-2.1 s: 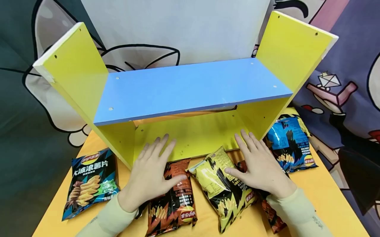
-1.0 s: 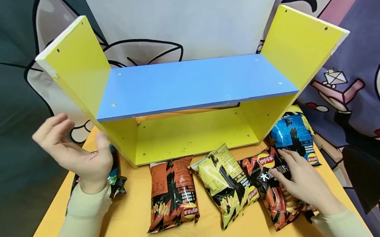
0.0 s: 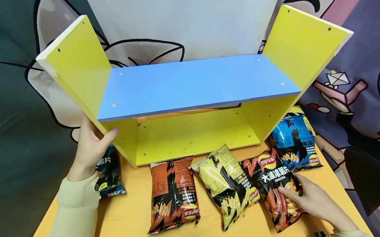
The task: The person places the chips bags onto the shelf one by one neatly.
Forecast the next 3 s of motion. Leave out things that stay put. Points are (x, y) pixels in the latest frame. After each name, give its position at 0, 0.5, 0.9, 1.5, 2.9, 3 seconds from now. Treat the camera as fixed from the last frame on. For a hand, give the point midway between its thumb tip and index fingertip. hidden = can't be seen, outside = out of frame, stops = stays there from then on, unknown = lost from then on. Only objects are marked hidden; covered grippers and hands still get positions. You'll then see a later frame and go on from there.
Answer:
red and black Lay's chips bag: (277, 188) (276, 187) (277, 185) (279, 176) (308, 100) (310, 112)
left hand: (110, 115) (114, 123) (121, 130) (121, 132) (122, 132) (124, 142)
right hand: (289, 180) (287, 177) (288, 176) (291, 170) (323, 96) (323, 94)

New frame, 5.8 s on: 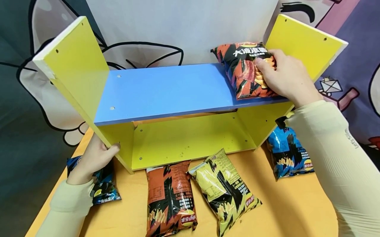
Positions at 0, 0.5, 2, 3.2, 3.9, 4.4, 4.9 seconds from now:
right hand: (265, 52) (266, 52) (281, 66) (292, 100) (261, 137) (237, 156) (231, 164)

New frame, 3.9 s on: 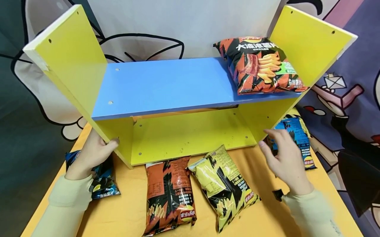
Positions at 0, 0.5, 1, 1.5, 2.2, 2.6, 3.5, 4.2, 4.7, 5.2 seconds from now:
yellow and black Lay's chips bag: (223, 186) (223, 186) (223, 186) (224, 188) (226, 189) (226, 188) (233, 154) (237, 145) (233, 150) (228, 154)
right hand: (262, 137) (237, 156) (230, 164) (230, 170) (231, 170) (234, 170) (244, 147) (242, 147) (240, 150) (239, 153)

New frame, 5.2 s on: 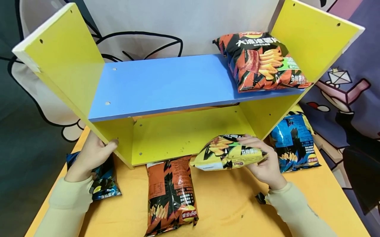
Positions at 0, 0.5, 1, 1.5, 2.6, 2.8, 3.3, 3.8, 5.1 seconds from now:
yellow and black Lay's chips bag: (229, 153) (226, 162) (228, 167) (226, 179) stops
right hand: (240, 152) (252, 172) (250, 172) (251, 166) (249, 167) (247, 168) (238, 170) (237, 177) (235, 178)

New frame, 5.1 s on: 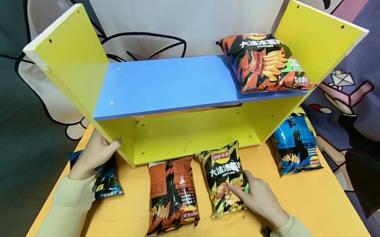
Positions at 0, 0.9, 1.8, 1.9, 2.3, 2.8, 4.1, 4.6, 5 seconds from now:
yellow and black Lay's chips bag: (225, 178) (229, 174) (230, 160) (229, 159) (223, 153) (219, 133) (205, 82) (202, 81) (200, 81)
right hand: (236, 178) (237, 179) (239, 171) (240, 172) (236, 166) (232, 149) (222, 94) (221, 61) (209, 71)

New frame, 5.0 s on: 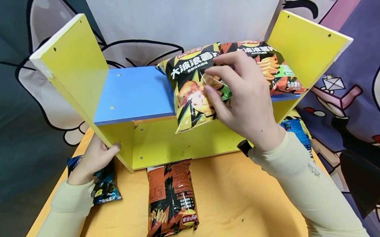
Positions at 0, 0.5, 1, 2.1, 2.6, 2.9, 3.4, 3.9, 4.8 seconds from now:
yellow and black Lay's chips bag: (197, 86) (196, 86) (196, 79) (200, 76) stops
right hand: (206, 77) (197, 105) (198, 91) (205, 88) (209, 91) (213, 95) (240, 103) (272, 112) (277, 116)

